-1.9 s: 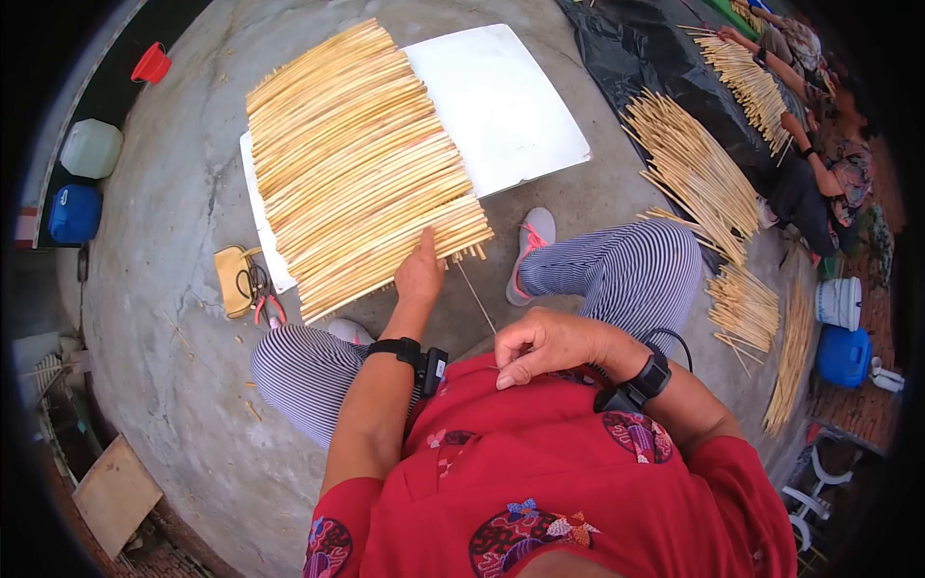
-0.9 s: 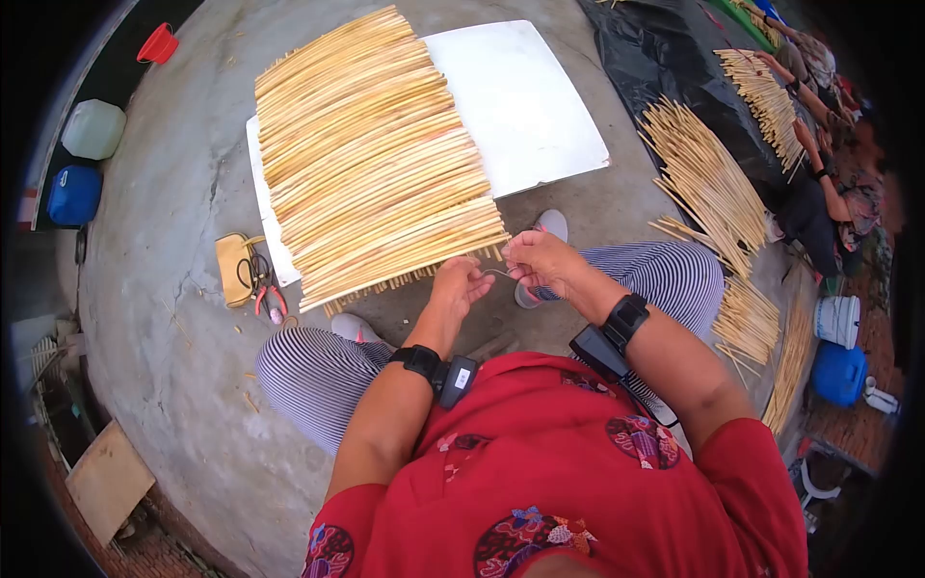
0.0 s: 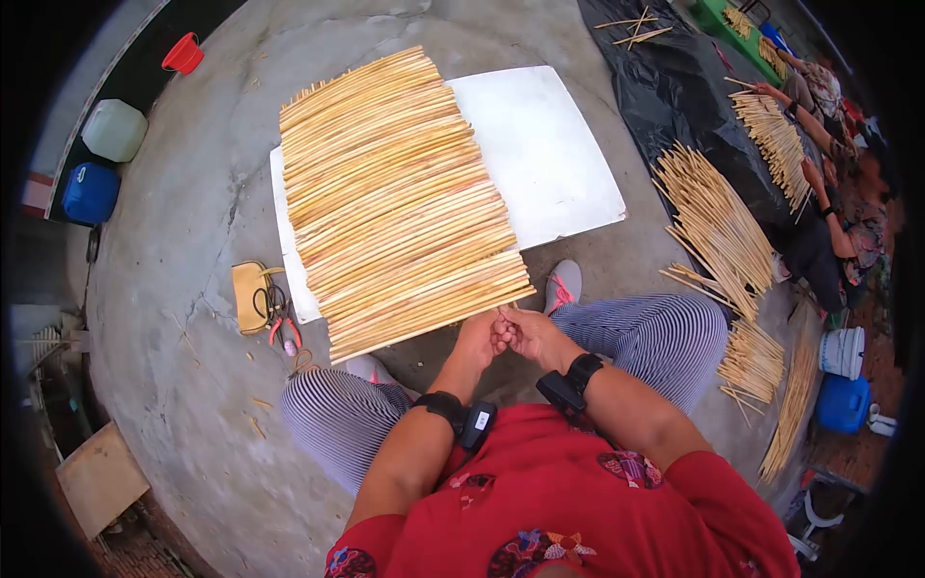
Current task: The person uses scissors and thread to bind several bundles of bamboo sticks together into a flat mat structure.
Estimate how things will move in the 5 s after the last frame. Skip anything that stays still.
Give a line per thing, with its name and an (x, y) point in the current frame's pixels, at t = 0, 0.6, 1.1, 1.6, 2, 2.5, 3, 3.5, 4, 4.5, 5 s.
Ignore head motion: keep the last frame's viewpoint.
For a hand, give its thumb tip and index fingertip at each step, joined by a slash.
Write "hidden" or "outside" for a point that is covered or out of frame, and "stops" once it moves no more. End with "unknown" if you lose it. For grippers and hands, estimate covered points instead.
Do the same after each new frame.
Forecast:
bamboo stick mat: (397, 199) (399, 193) (395, 174) (391, 168) (392, 162) (388, 169) (388, 177) (405, 187) (413, 187) (412, 192) (415, 196)
thin binding thread: (504, 315) (481, 346) (490, 320) (497, 320) stops
left hand: (494, 310)/(504, 318) (481, 269)/(475, 274) (446, 157)/(421, 130) (437, 125)/(416, 112) (428, 110)/(404, 93) (416, 109)/(398, 94) (372, 160)/(342, 151) (430, 169)/(405, 144) (476, 263)/(483, 242) (478, 256)/(486, 238) (476, 270)/(481, 250)
right hand: (502, 309)/(501, 317) (497, 316)/(504, 322) (493, 313)/(495, 323) (496, 314)/(499, 324) (494, 314)/(497, 322) (496, 318)/(497, 326) (495, 315)/(498, 323) (496, 319)/(498, 326) (497, 317)/(501, 325) (498, 320)/(500, 326) (499, 327)/(501, 336)

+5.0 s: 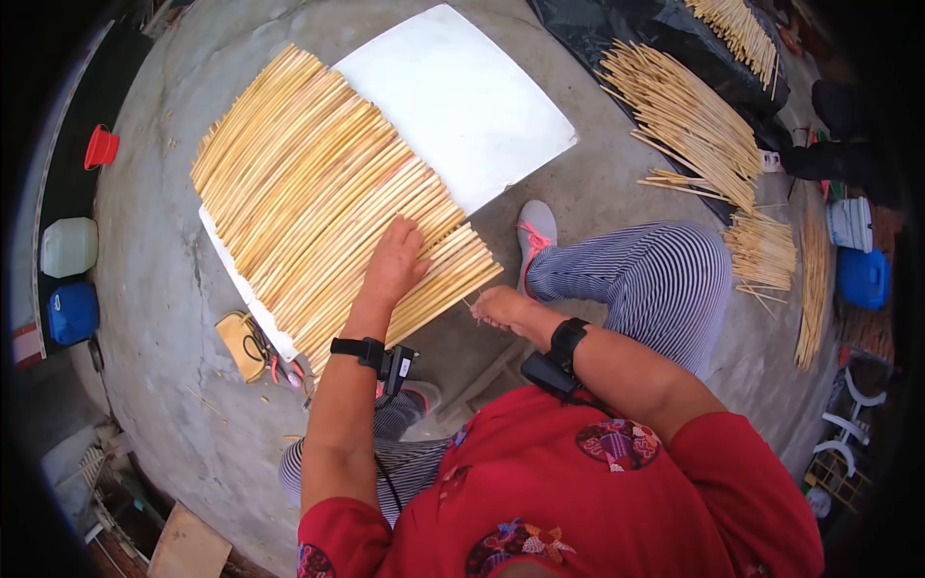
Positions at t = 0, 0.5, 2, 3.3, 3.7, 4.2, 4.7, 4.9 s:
left hand: (424, 262)/(421, 241) (431, 269)/(422, 252) (434, 278)/(425, 253) (443, 284)/(426, 255) (443, 279)/(425, 246) (448, 286)/(427, 248) (449, 289)/(435, 253) (460, 304)/(453, 274)
right hand: (471, 310)/(476, 319) (475, 311)/(477, 317) (473, 303)/(472, 306) (472, 303)/(472, 307) (470, 299)/(472, 303) (470, 299)/(475, 302) (474, 293)/(477, 297) (472, 292)/(475, 295)

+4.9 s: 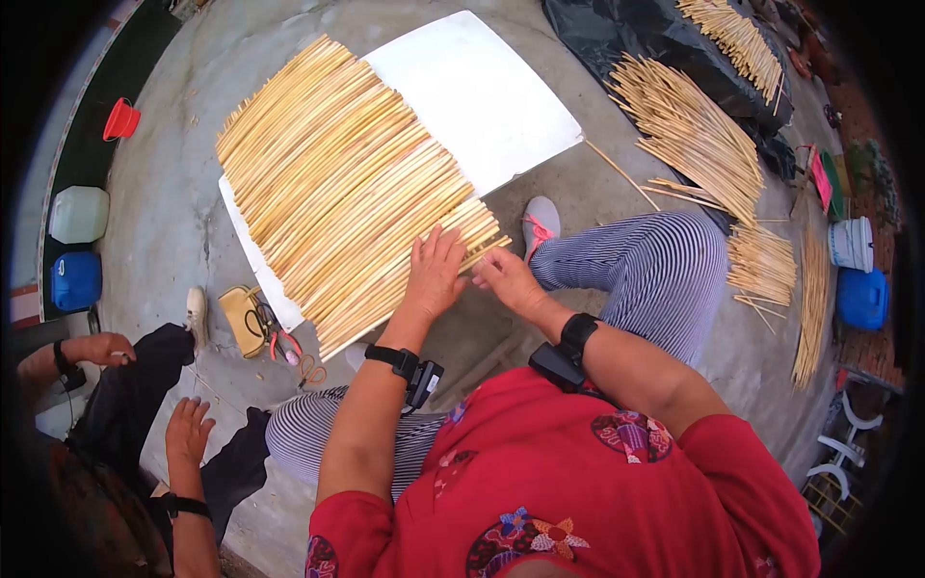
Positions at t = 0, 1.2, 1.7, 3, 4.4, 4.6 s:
bamboo stick mat: (351, 192) (361, 189) (351, 186) (345, 202) (334, 222) (335, 222)
thin binding thread: (471, 273) (475, 282) (481, 284) (490, 252) (455, 292) (458, 291)
left hand: (465, 279)/(460, 248) (468, 274)/(477, 284) (462, 268)/(468, 269) (466, 282)/(469, 283) (448, 297)/(446, 299) (450, 297)/(447, 298)
right hand: (478, 265)/(480, 270) (479, 285)/(480, 288) (489, 281)/(489, 285) (500, 175)/(492, 174) (453, 283)/(454, 277) (453, 281)/(454, 277)

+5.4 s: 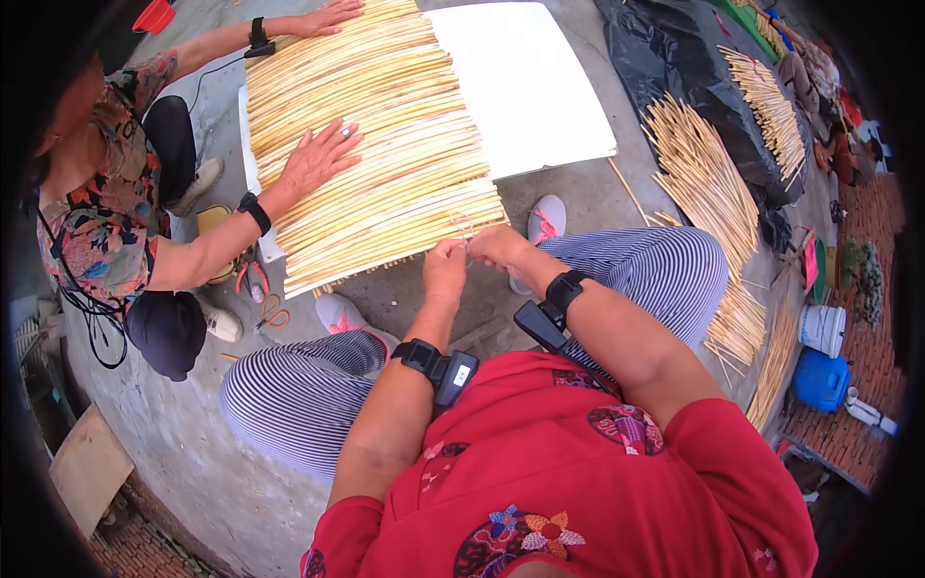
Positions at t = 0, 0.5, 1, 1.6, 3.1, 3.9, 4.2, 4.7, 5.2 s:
thin binding thread: (465, 234) (477, 242) (504, 180) (516, 180) (512, 186) (488, 147) (484, 142) (484, 138) (490, 119)
left hand: (462, 243)/(465, 244) (448, 242)/(447, 246) (447, 245)/(451, 247) (446, 240)/(447, 237) (443, 233)/(441, 227) (450, 225)/(453, 231) (452, 224)/(453, 229) (454, 220)/(451, 217) (455, 215)/(454, 211)
right hand: (466, 250)/(474, 256) (521, 240)/(526, 242) (573, 153)/(570, 151) (582, 132)/(580, 136) (562, 145)/(560, 148) (519, 85)/(520, 86) (514, 80)/(514, 83) (510, 70)/(510, 73) (492, 27)/(491, 32)

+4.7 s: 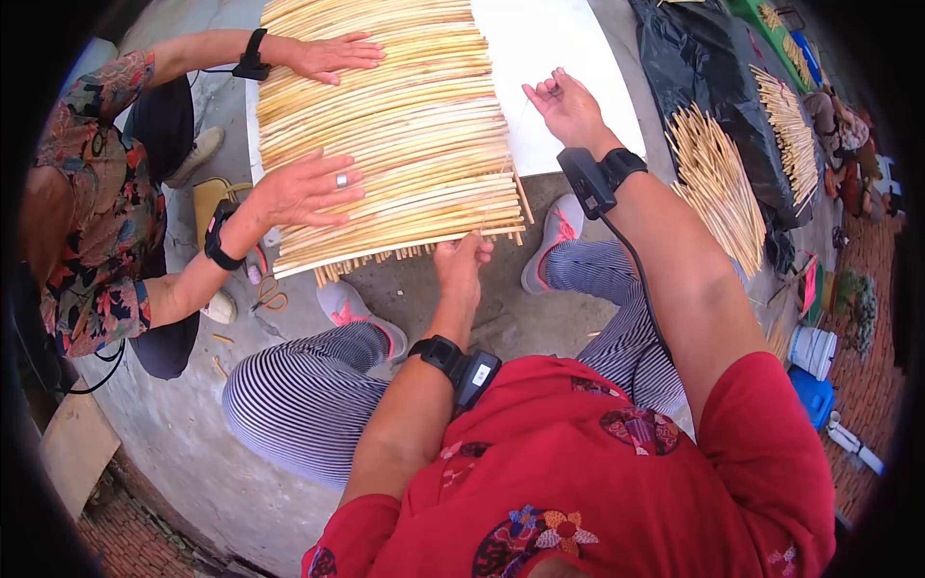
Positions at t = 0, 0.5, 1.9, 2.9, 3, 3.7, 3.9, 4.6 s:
bamboo stick mat: (384, 118) (392, 115) (395, 118) (396, 121) (397, 118) (419, 113) stops
thin binding thread: (519, 144) (529, 127) (511, 264) (485, 247) (485, 246) (486, 239) (488, 232) (498, 227)
left hand: (477, 230)/(474, 225) (478, 223)/(476, 218) (478, 242)/(475, 245) (479, 244)/(485, 249) (478, 243)/(476, 245) (482, 239)/(473, 240) (483, 235)/(476, 234) (486, 230)/(480, 230)
right hand: (555, 72)/(554, 75) (547, 25)/(543, 28) (540, 263)/(537, 257) (490, 239)/(486, 232) (493, 235)/(490, 228) (500, 233)/(494, 232) (498, 226)/(493, 225) (517, 235)/(515, 232)

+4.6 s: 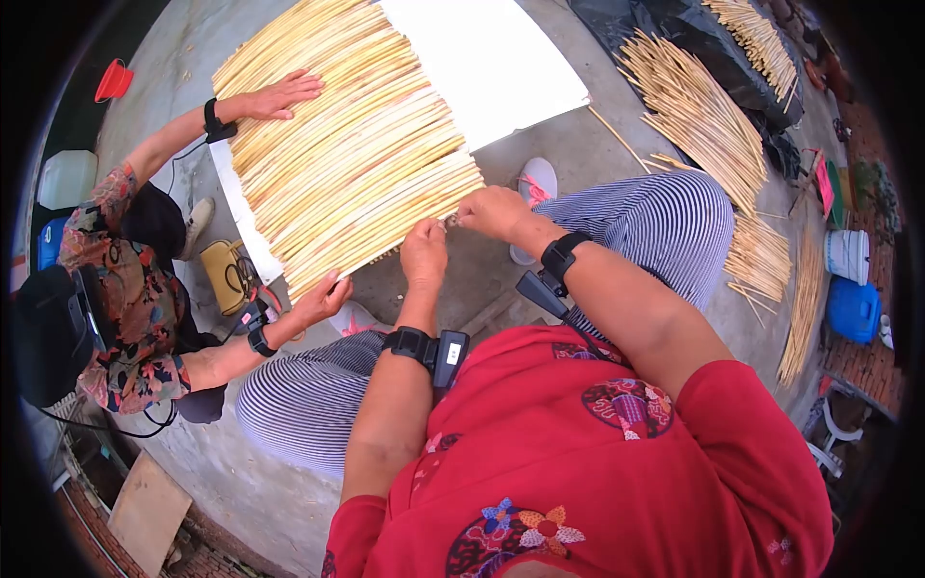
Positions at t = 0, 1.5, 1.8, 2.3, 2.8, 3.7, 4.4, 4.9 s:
thin binding thread: (449, 218) (451, 248) (453, 252) (456, 246) (456, 243) (467, 200) (487, 187) (495, 188)
right hand: (466, 220)/(466, 218) (453, 233)/(450, 234) (458, 239)/(454, 240) (459, 226)/(455, 227) (466, 220)/(452, 213) (496, 186)/(498, 185) (537, 169)/(532, 170) (554, 173)/(547, 175)

